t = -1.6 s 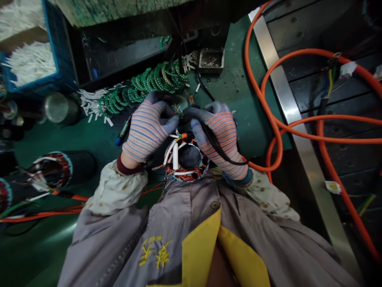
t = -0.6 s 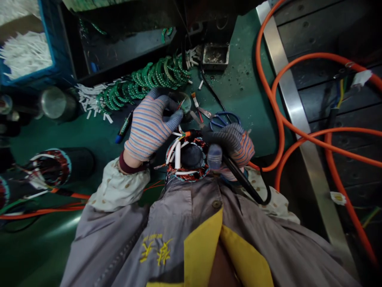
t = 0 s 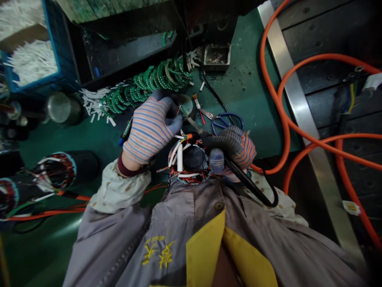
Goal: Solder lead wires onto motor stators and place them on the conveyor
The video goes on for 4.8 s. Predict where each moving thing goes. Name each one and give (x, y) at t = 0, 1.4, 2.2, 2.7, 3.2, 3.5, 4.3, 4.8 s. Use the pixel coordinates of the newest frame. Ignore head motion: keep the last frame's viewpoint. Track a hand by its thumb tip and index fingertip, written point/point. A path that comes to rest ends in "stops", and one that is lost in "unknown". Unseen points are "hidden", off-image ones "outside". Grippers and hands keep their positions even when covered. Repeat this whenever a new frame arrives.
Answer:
black soldering iron: (215, 147) (215, 146) (218, 146) (210, 126) (214, 137) (215, 142) (214, 142) (219, 140)
left hand: (174, 117)/(174, 116) (175, 116)/(174, 116) (177, 116)/(176, 115) (179, 114)/(175, 113) (178, 108)/(174, 109) (175, 111)/(174, 111) (176, 112)/(174, 113) (179, 111)/(175, 113)
right hand: (208, 150)/(199, 141) (200, 143)/(194, 139) (203, 143)/(197, 139) (198, 121)/(191, 112) unknown

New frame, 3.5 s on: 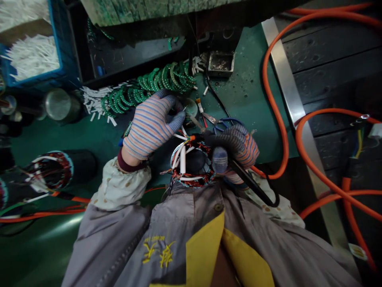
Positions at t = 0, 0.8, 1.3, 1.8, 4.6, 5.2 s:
black soldering iron: (218, 147) (219, 146) (224, 144) (220, 138) (221, 145) (305, 66)
right hand: (205, 145)/(199, 140) (213, 150)/(202, 142) (219, 141)/(205, 135) (207, 133)/(197, 128) (209, 141)/(199, 140) (277, 64)/(261, 54)

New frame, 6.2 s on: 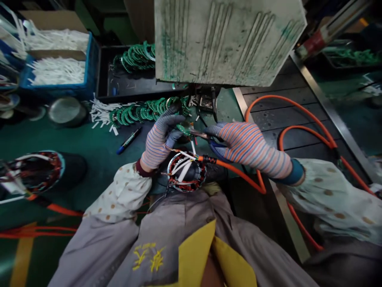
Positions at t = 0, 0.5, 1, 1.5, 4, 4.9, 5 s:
wound motor stator with orange cable: (187, 171) (187, 171) (187, 171) (187, 171) (312, 125) (319, 121) (318, 122)
right hand: (210, 144)/(207, 136) (213, 145)/(208, 140) (219, 144)/(212, 138) (226, 138)/(221, 126) (286, 120)/(285, 132) (295, 111)/(301, 118) unknown

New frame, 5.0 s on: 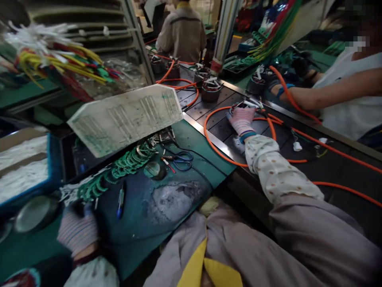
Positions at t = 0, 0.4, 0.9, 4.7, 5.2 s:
left hand: (141, 190)/(146, 170) (91, 198)/(93, 194) (119, 169)/(125, 164) unknown

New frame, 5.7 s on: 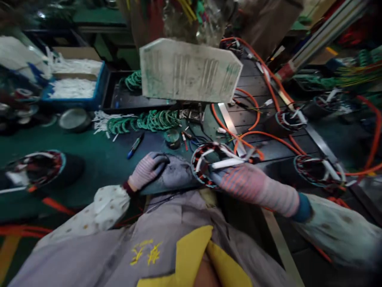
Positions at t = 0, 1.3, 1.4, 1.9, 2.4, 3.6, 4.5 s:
left hand: (163, 162)/(167, 162) (158, 158)/(159, 160) (160, 159)/(159, 159) (177, 153)/(169, 155) (165, 128)/(165, 133) (179, 132)/(171, 136) (177, 159)/(175, 156)

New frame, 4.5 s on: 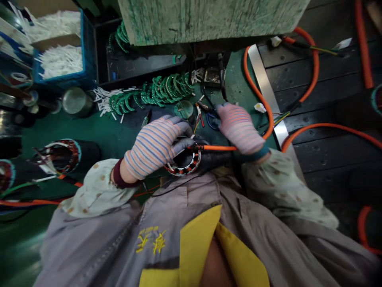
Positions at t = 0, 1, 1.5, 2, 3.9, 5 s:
black soldering iron: (221, 74) (221, 74) (221, 74) (221, 74) hidden (219, 128)
blue-handled scissors: (213, 118) (223, 132) (220, 132) (257, 114) (222, 114) (222, 114)
left hand: (192, 141)/(190, 136) (197, 124)/(200, 122) (193, 121)/(195, 123) (192, 120)/(195, 125) (183, 123)/(183, 121) (183, 124)/(181, 124)
right hand: (216, 120)/(212, 119) (207, 139)/(205, 133) (211, 138)/(205, 125) (232, 108)/(225, 108) unknown

